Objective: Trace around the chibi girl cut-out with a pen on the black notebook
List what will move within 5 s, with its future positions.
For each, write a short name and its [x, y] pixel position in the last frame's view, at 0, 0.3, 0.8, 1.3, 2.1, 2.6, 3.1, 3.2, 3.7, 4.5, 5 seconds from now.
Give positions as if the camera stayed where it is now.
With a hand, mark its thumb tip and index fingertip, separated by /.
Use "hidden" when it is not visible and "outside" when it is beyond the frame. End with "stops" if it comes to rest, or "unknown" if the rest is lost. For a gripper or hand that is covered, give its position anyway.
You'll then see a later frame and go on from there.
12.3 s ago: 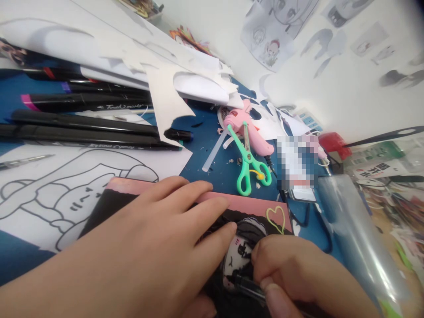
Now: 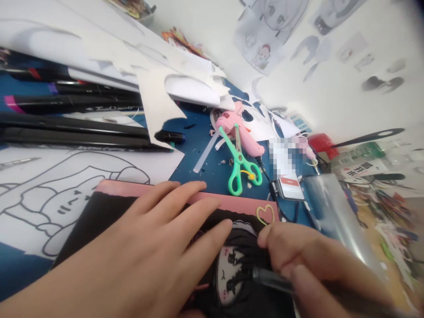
black and clear gel pen: [325, 298] [405, 262] outside hidden hidden hidden outside outside outside outside outside
black-haired chibi girl cut-out: [240, 269] [240, 274] [242, 293] [247, 305] [248, 311] outside stops
left hand: [209, 280]/[238, 235] [183, 290]/[244, 244] [191, 275]/[233, 263] [220, 297]/[224, 284] [235, 305]/[209, 288] [227, 284]/[207, 289] [214, 267]/[216, 294] [213, 263]/[215, 289] [214, 267]/[217, 287] [217, 274]/[212, 293] [221, 266]/[218, 281]
right hand: [286, 237]/[300, 280] [329, 210]/[336, 241] [379, 200]/[371, 217] unknown

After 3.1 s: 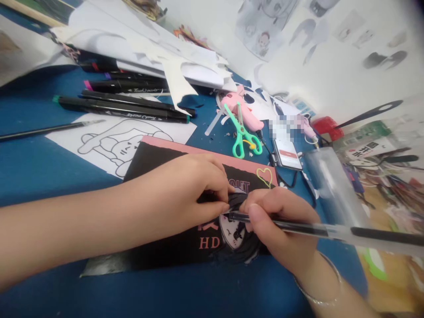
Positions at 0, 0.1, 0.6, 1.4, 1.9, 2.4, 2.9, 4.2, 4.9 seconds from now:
black and clear gel pen: [326, 231] [323, 236] [316, 233] [311, 233] [308, 234] [307, 236] [306, 238] [304, 250] [305, 241]
right hand: [242, 204]/[266, 235] [240, 206]/[263, 238] [240, 204]/[262, 238] [239, 205]/[260, 235] [240, 205]/[260, 236] [239, 206]/[259, 238] [238, 204]/[257, 237] [237, 209]/[255, 239] [239, 211]/[261, 239]

